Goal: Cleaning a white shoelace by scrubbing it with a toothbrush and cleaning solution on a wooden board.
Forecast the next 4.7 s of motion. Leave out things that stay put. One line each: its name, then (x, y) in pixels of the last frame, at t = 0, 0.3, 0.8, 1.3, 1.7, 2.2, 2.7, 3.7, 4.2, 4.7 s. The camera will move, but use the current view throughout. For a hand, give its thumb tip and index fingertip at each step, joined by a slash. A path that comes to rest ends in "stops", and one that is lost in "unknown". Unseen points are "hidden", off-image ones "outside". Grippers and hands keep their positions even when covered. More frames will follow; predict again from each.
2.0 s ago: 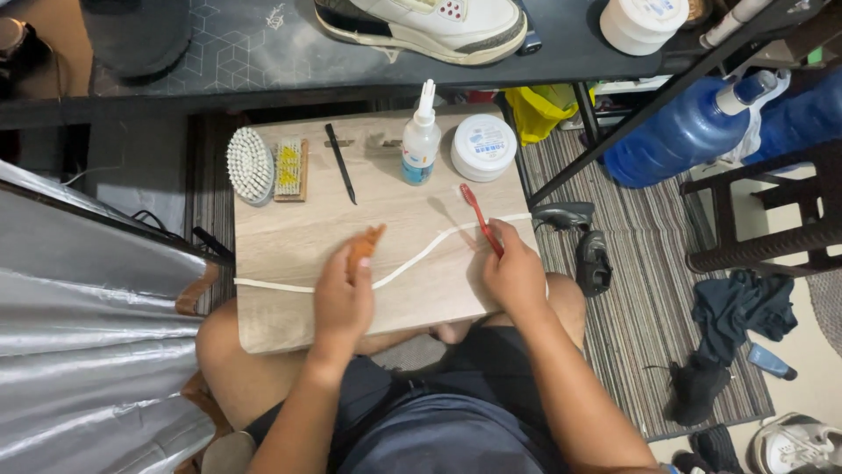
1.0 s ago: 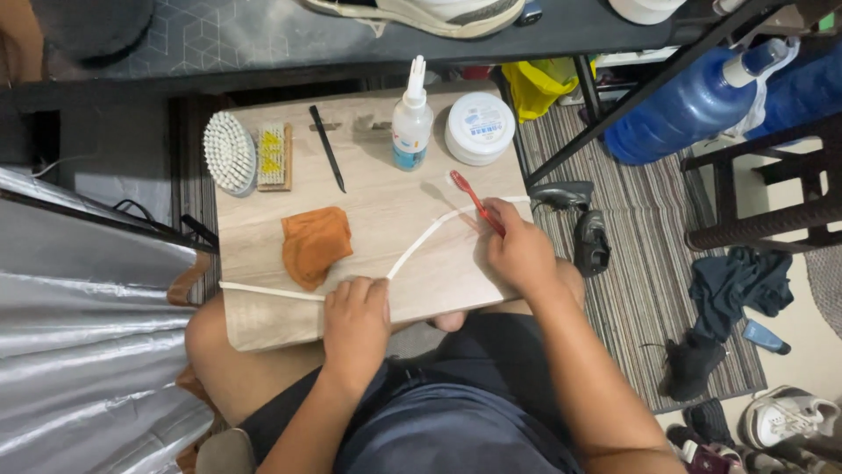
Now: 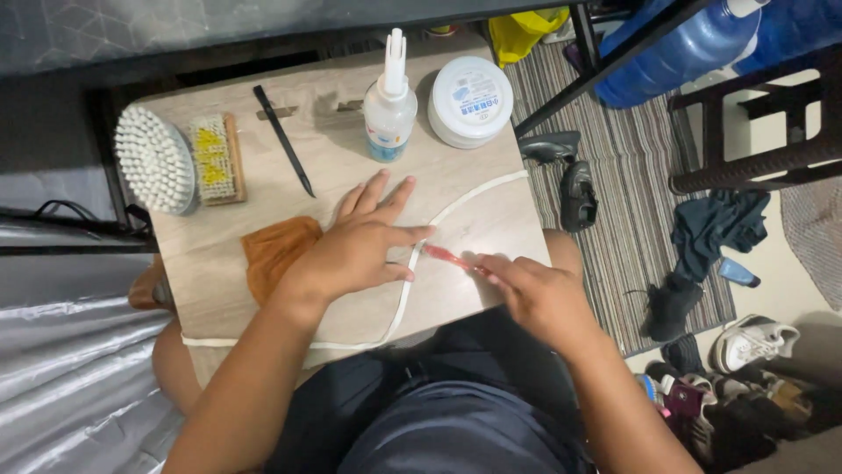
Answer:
red toothbrush: (471, 267) (466, 264) (468, 259) (466, 265) (471, 265) (460, 285) (471, 264) (461, 292) (468, 284) (464, 281)
left hand: (407, 280)/(426, 239) (410, 288)/(431, 236) (412, 292)/(432, 234) stops
right hand: (492, 277)/(477, 261) (485, 277)/(468, 262) (484, 275)/(471, 261) (483, 284)/(473, 274) (486, 285)/(480, 275) (478, 302)/(469, 291) (487, 281)/(479, 267) (488, 308)/(467, 300) (495, 301)/(475, 294) (485, 296)/(475, 299)

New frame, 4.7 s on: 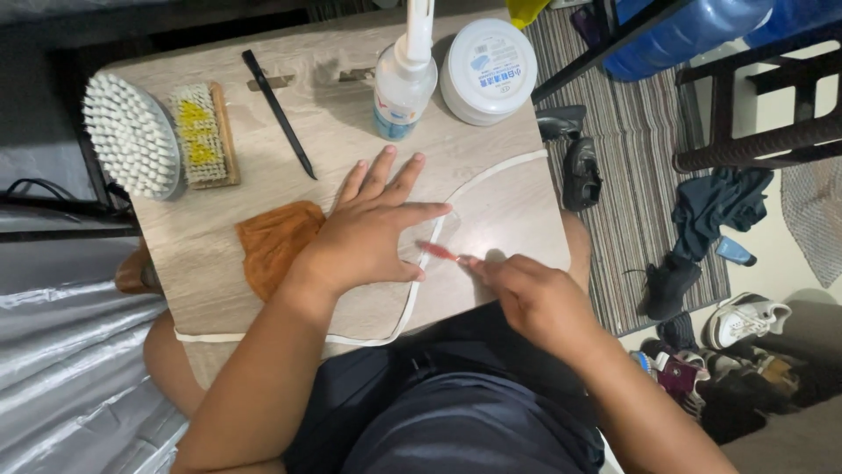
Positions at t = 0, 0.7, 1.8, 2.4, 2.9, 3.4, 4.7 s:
red toothbrush: (471, 263) (475, 257) (485, 226) (471, 223) (463, 228) (458, 224) (474, 197)
right hand: (494, 280)/(483, 282) (489, 267)/(478, 265) (484, 233)/(487, 227) (465, 185)/(489, 213) (451, 188)/(477, 209) (443, 182)/(471, 204) (466, 153)/(492, 178)

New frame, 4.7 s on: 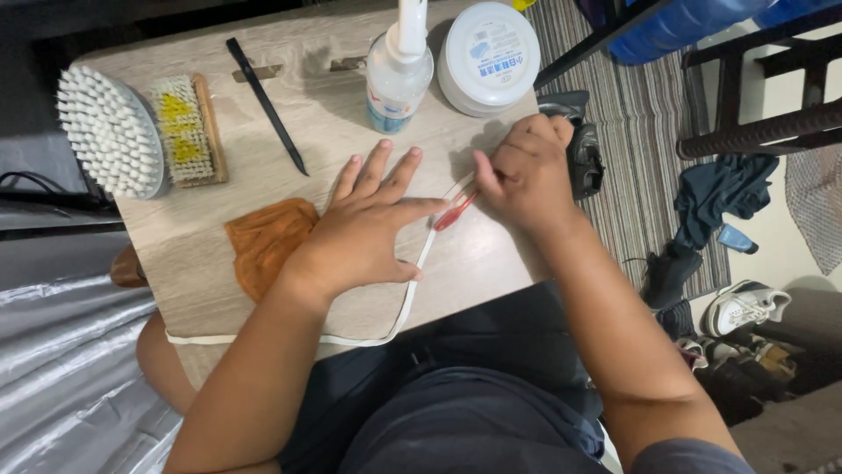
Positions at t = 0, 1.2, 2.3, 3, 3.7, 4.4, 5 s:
red toothbrush: (476, 194) (475, 197) (482, 196) (471, 218) (487, 210) (473, 241) (493, 214)
right hand: (468, 147)/(495, 173) (471, 156)/(497, 182) (477, 155)/(500, 182) (463, 182)/(486, 209) (500, 174)/(509, 203) (484, 211)/(497, 237) (509, 185)/(517, 214)

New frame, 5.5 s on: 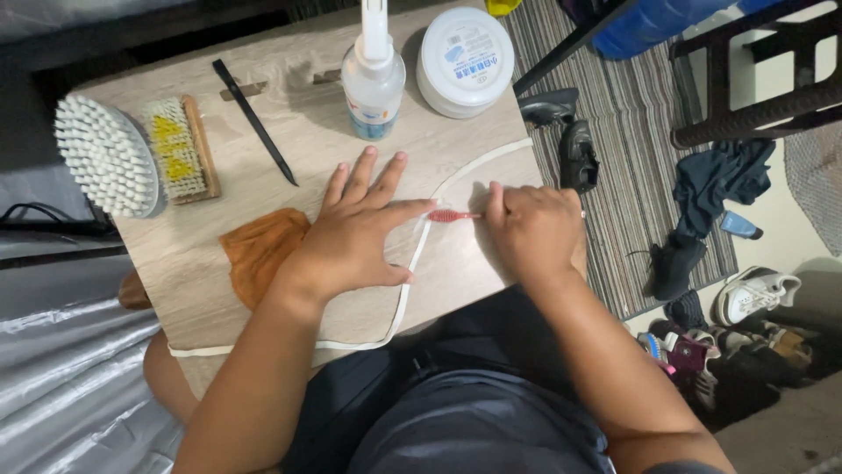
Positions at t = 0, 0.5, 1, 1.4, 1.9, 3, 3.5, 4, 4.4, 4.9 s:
red toothbrush: (482, 216) (482, 218) (459, 266) (488, 226) (493, 226) (470, 249) (457, 265) (458, 259) (454, 261) (467, 254)
left hand: (403, 282)/(424, 208) (403, 283)/(424, 207) (403, 281)/(425, 207) (402, 282)/(426, 208) (412, 263)/(429, 223) (411, 268)/(425, 220) stops
right hand: (494, 186)/(506, 213) (490, 199)/(511, 216) (463, 271)/(480, 267) (488, 231)/(506, 229) (493, 233)/(508, 232) (471, 253)/(492, 251) (461, 270)/(481, 267) (460, 263)/(482, 265) (456, 264)/(479, 266) (469, 258)/(492, 258)

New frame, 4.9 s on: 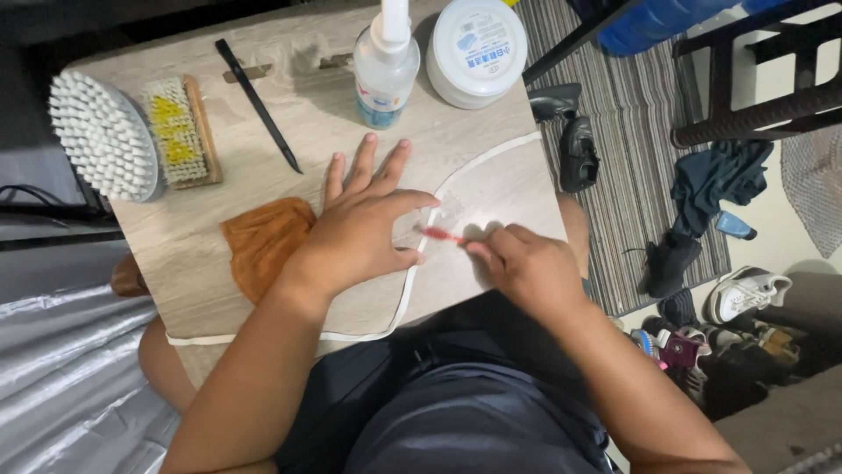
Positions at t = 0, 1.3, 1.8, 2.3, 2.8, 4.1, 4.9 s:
red toothbrush: (468, 245) (469, 234) (489, 205) (489, 206) (494, 195) (487, 196) (486, 202)
right hand: (471, 249)/(494, 250) (465, 219)/(491, 219) (485, 175)/(513, 203) (489, 174)/(513, 203) (496, 161)/(519, 192) (487, 163)/(510, 190) (479, 170)/(504, 195)

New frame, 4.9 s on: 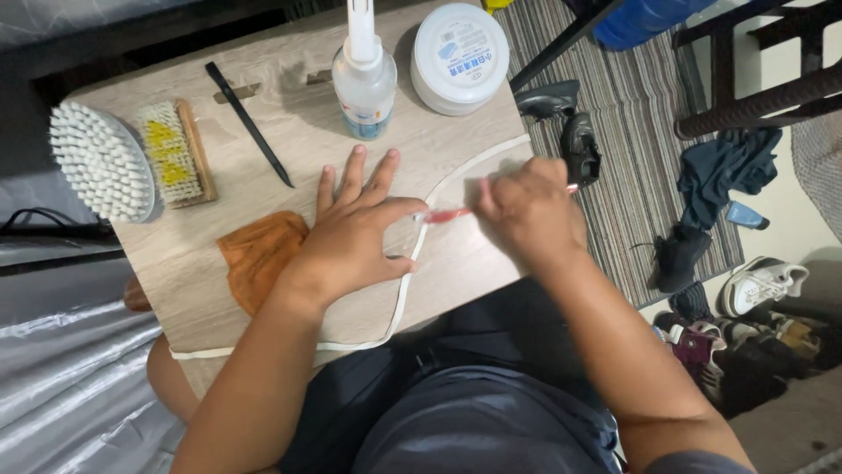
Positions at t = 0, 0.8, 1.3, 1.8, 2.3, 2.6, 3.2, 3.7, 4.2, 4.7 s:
red toothbrush: (478, 208) (459, 236) (471, 226) (501, 218) (502, 194) (483, 186) (451, 165) (450, 161) (452, 160) (453, 147)
orange cloth: (261, 255) (261, 255) (261, 255) (261, 255) (286, 239) (263, 241) (389, 208) (369, 218) (354, 246) (454, 183)
white shoelace: (401, 295) (403, 295) (403, 295) (401, 289) (397, 279) (397, 279) (351, 330) (318, 343) (373, 288) (367, 284)
left hand: (404, 269)/(420, 212) (405, 269)/(420, 211) (408, 268)/(422, 211) (409, 261)/(422, 219) (307, 249)/(299, 211) (321, 280)/(295, 245) (404, 221)/(403, 196) (395, 235)/(398, 210) (361, 272)/(371, 245) (454, 204)/(462, 178)
right hand: (469, 178)/(496, 201) (458, 205)/(481, 228) (475, 194)/(495, 219) (507, 195)/(523, 222) (492, 210)/(504, 197) (486, 193)/(470, 178) (460, 185)/(443, 171) (465, 181)/(447, 172) (465, 183)/(447, 176) (464, 172)/(446, 164)

